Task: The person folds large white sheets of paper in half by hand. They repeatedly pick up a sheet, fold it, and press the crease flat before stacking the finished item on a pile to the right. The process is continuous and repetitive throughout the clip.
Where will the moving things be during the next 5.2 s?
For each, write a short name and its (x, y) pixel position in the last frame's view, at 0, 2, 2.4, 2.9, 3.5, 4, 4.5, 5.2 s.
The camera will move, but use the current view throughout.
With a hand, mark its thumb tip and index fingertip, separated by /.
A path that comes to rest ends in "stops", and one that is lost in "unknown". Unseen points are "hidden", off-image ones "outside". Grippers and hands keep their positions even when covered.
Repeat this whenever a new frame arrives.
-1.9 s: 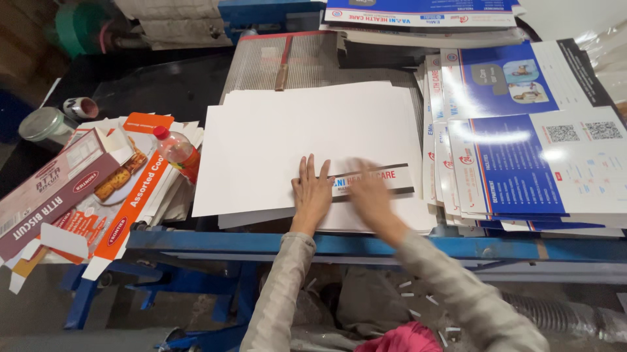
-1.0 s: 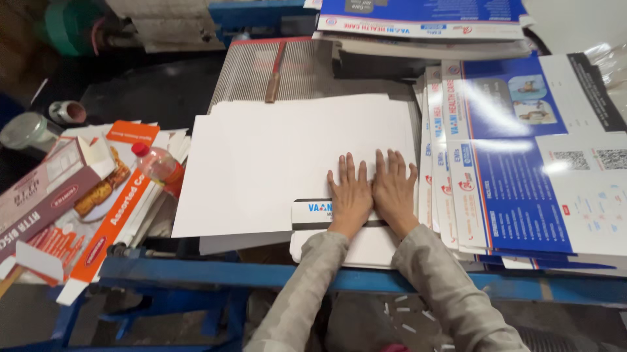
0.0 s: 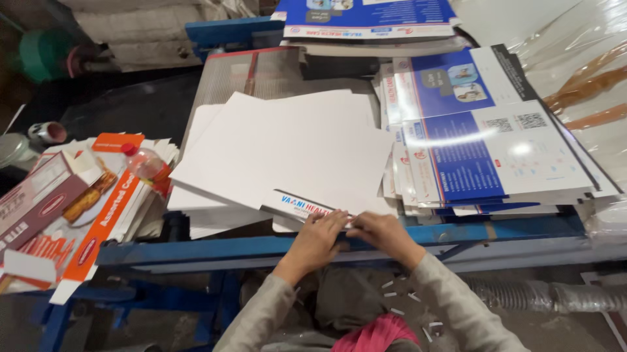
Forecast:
large white sheet with blue printed side: (284, 156) (507, 129) (496, 124) stops
left hand: (346, 242)/(343, 217) (295, 237)/(276, 205) (311, 244)/(303, 195) (308, 224)/(300, 187) (309, 177)/(292, 159) (326, 175)/(313, 159) (320, 175)/(309, 158) (266, 184)/(259, 172)
right hand: (351, 233)/(354, 222) (556, 177)/(581, 177) (402, 233)/(398, 180) (376, 207)/(365, 200) (367, 175)/(366, 168) (367, 187)/(360, 160) (335, 180)/(328, 156) (359, 215)/(355, 210)

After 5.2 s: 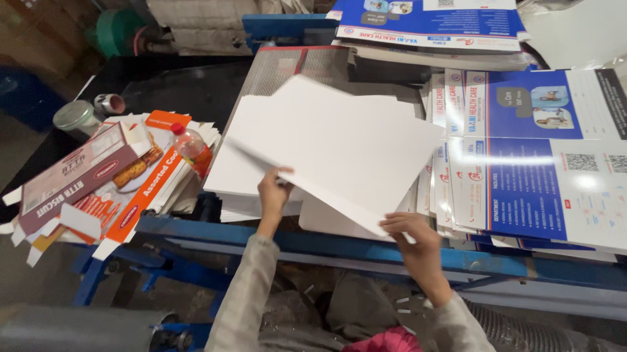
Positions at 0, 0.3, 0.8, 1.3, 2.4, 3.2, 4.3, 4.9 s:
large white sheet with blue printed side: (331, 154) (330, 154) (328, 155) (332, 155) (330, 141) (330, 136) stops
left hand: (295, 183)/(290, 171) (293, 196)/(290, 179) (300, 237)/(299, 233) (303, 245)/(287, 219) (340, 225)/(344, 217) (341, 226)/(342, 223) stops
right hand: (388, 231)/(385, 225) (329, 230)/(323, 225) (306, 233)/(306, 230) (317, 229)/(319, 224) (345, 223)/(343, 218) stops

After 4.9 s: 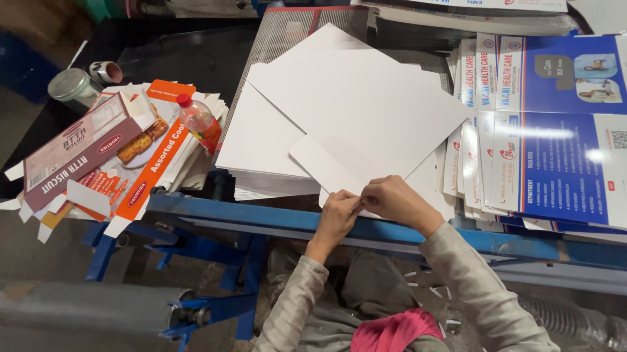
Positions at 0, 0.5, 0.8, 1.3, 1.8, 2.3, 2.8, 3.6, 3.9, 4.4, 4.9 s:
large white sheet with blue printed side: (355, 110) (355, 111) (353, 114) (345, 124) (318, 128) (319, 126) (323, 130) (323, 124) (327, 132) (339, 132) (338, 145)
left hand: (364, 205)/(364, 201) (362, 202)/(363, 198) (363, 204)/(364, 195) (389, 214)/(384, 208) (341, 173)/(324, 142) (340, 166)/(342, 143) (344, 168)/(345, 150) (387, 156)/(380, 131) (385, 166)/(378, 145) (397, 178)/(382, 154) (315, 141)/(295, 131)
right hand: (367, 203)/(367, 199) (365, 201)/(370, 197) (442, 242)/(448, 232) (398, 214)/(398, 208) (414, 184)/(419, 183) (320, 173)/(327, 138) (380, 153)/(394, 123) (392, 140)/(390, 114) (383, 204)/(389, 176) (390, 222)/(397, 208) (376, 238)/(377, 209)

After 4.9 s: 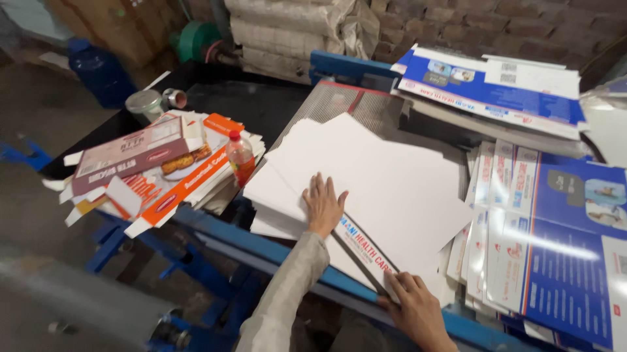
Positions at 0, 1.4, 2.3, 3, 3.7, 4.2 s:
large white sheet with blue printed side: (364, 200) (597, 250) stops
left hand: (344, 191)/(328, 178) (347, 288)/(359, 234) (360, 263)/(364, 235) (430, 252)/(422, 227) (369, 200)/(359, 182) (351, 192)/(351, 197)
right hand: (380, 300)/(388, 272) (508, 311)/(561, 272) (441, 271)/(433, 264) (429, 263)/(432, 246) (374, 228)/(374, 202) (433, 271)/(454, 262)

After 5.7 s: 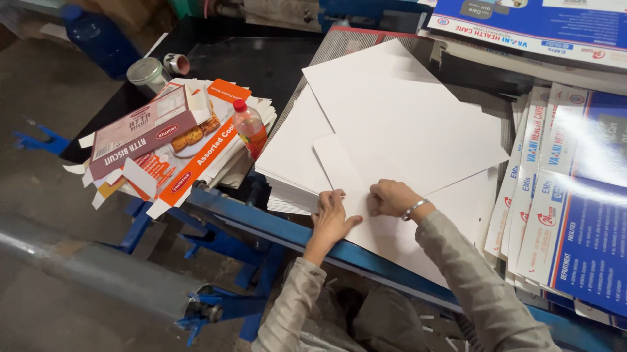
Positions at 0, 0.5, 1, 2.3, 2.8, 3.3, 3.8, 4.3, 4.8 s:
large white sheet with blue printed side: (392, 127) (385, 135) (386, 135) (388, 137) (385, 140) (360, 151) (358, 147) (356, 154) (358, 145)
left hand: (361, 220)/(342, 194) (368, 232)/(366, 206) (371, 219)/(372, 209) (369, 217)/(370, 213) (400, 229)/(396, 224) (418, 230)/(410, 218) (383, 191)/(380, 169) (379, 199)/(380, 170) (387, 191)/(385, 168)
right hand: (373, 212)/(381, 202) (374, 207)/(377, 205) (372, 217)/(370, 212) (383, 218)/(390, 209) (451, 278)/(452, 268) (423, 237)/(426, 233) (446, 227)/(454, 228) (333, 190)/(352, 162) (419, 183)/(439, 158)

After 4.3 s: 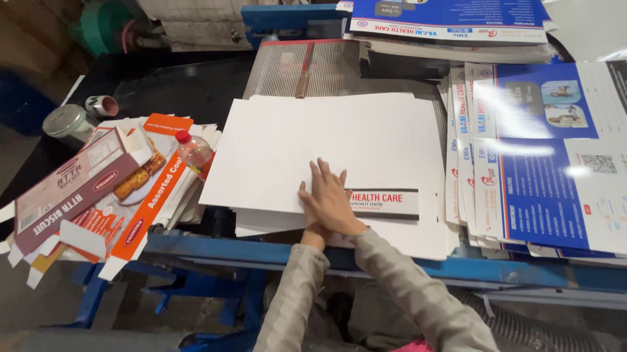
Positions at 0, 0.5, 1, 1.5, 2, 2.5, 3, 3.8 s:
large white sheet with blue printed side: (315, 156) (315, 150) (315, 150) (316, 154) (318, 157) (331, 165) (330, 167) (336, 182)
left hand: (348, 195)/(342, 167) (352, 186)/(346, 165) (341, 165)/(319, 147) (385, 182)/(374, 158) (385, 194)/(376, 164) (380, 213)/(377, 190) (397, 265)/(393, 251) (327, 241)/(329, 230)
right hand: (301, 196)/(313, 166) (380, 171)/(392, 144) (397, 182)/(400, 155) (394, 177)/(391, 155) (377, 167)/(385, 147) (390, 273)/(384, 248) (402, 253)/(403, 253) (508, 244)/(494, 244)

